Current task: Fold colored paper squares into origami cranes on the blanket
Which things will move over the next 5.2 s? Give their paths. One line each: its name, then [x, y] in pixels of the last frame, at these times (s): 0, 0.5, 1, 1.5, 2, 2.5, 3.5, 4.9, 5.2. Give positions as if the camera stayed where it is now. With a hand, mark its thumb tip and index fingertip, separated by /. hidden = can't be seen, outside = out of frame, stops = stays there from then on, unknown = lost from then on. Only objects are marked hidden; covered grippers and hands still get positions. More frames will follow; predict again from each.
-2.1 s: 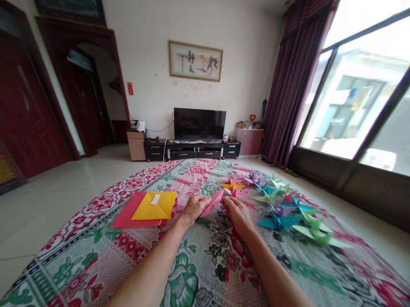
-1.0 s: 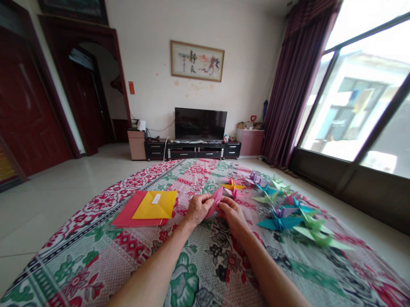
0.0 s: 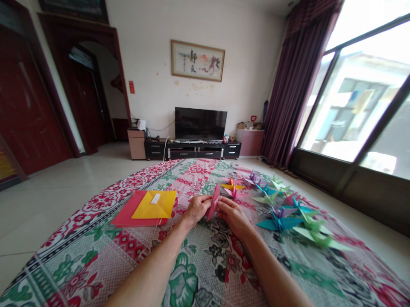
partly folded pink paper crane: [214, 203] [214, 203] [215, 204] [216, 202] [219, 198] [220, 199] [223, 198] [221, 204] [220, 204]
left hand: [216, 200]/[219, 198] [218, 200]/[220, 199] [215, 200]/[217, 200] [215, 201]/[218, 201] [215, 202]/[220, 193] [215, 201]/[217, 196] [218, 209]/[224, 197] [223, 203]/[224, 200] [220, 202]/[223, 201]
right hand: [218, 202]/[214, 199] [219, 201]/[215, 200] [217, 202]/[217, 203] [217, 201]/[216, 203] [217, 201]/[217, 202] [218, 199]/[219, 202] [224, 198]/[221, 200] [228, 195]/[221, 199] unknown

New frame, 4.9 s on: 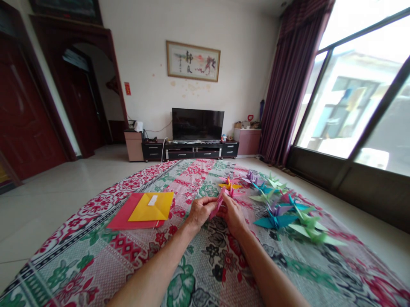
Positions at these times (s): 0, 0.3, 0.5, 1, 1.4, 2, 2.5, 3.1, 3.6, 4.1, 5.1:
partly folded pink paper crane: [218, 204] [217, 204] [219, 202] [217, 198] [216, 196] [214, 202] [215, 200] [216, 198] [213, 200] [211, 204] [208, 203]
left hand: [219, 202]/[221, 199] [216, 202]/[219, 200] [214, 202]/[219, 200] [211, 201]/[214, 199] [210, 202]/[216, 198] [211, 202]/[215, 201] [212, 202]/[213, 194] [213, 201]/[214, 201] [212, 200]/[213, 199] stops

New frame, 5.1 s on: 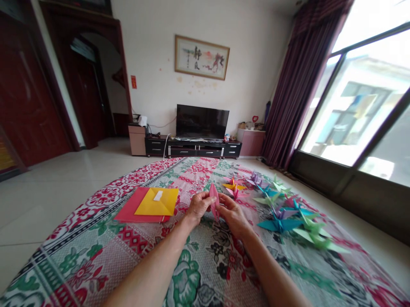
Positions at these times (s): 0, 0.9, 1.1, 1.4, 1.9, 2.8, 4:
left hand: [217, 198]/[217, 199] [214, 195]/[212, 199] [215, 195]/[213, 200] [216, 197]/[213, 202] [214, 192]/[214, 203] [207, 186]/[205, 197] [214, 192]/[215, 193]
right hand: [217, 205]/[214, 195] [214, 206]/[213, 201] [213, 205]/[211, 208] [213, 207]/[212, 211] stops

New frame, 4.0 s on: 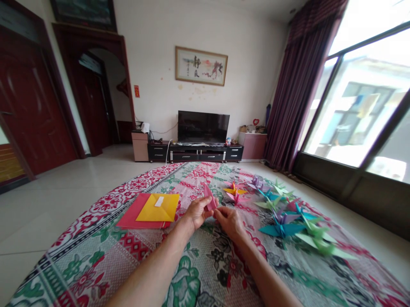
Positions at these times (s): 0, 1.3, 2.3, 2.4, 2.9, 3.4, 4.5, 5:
partly folded pink paper crane: [210, 200] [218, 202] [218, 203] [218, 202] [220, 203] [218, 202] [221, 202] [223, 212]
left hand: [213, 197]/[215, 198] [224, 207]/[226, 204] [222, 210]/[222, 208] [223, 209]/[222, 207] [224, 210]/[226, 207] [221, 206]/[223, 206] [216, 201]/[223, 196] [218, 206]/[227, 202]
right hand: [214, 210]/[213, 218] [221, 203]/[220, 198] [222, 204]/[221, 204] [222, 204]/[221, 202] [221, 206]/[218, 201] [221, 206]/[218, 205] [224, 199]/[222, 204] [222, 205]/[221, 207]

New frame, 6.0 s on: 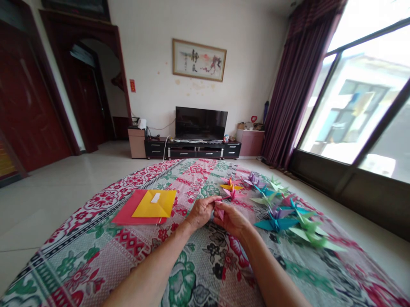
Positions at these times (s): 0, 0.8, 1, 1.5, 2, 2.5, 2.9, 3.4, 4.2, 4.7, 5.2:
partly folded pink paper crane: [219, 210] [217, 204] [216, 201] [214, 196] [211, 196] [213, 201] [213, 203] [212, 204] stops
left hand: [215, 202]/[223, 198] [213, 201]/[218, 205] [214, 202]/[218, 205] [216, 198]/[217, 201] [214, 196]/[216, 199] [216, 199]/[215, 206] [215, 201]/[215, 205] [213, 203]/[213, 207] [213, 203]/[213, 207] [212, 205]/[214, 207] [212, 205]/[214, 200]

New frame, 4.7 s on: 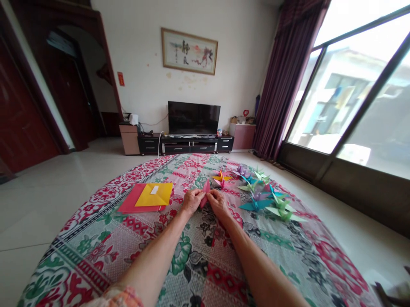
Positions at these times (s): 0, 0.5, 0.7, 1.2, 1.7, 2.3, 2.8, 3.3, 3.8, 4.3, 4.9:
left hand: [205, 193]/[206, 195] [205, 193]/[206, 189] [204, 193]/[207, 189] [205, 195]/[209, 188] [205, 193]/[208, 189] [204, 193]/[207, 191] [203, 193]/[206, 191] [203, 192]/[205, 191] [204, 191]/[205, 186] stops
right hand: [208, 194]/[207, 198] [207, 193]/[206, 196] [207, 194]/[209, 192] [205, 195]/[205, 190] [206, 195]/[206, 190] [207, 194]/[206, 191] stops

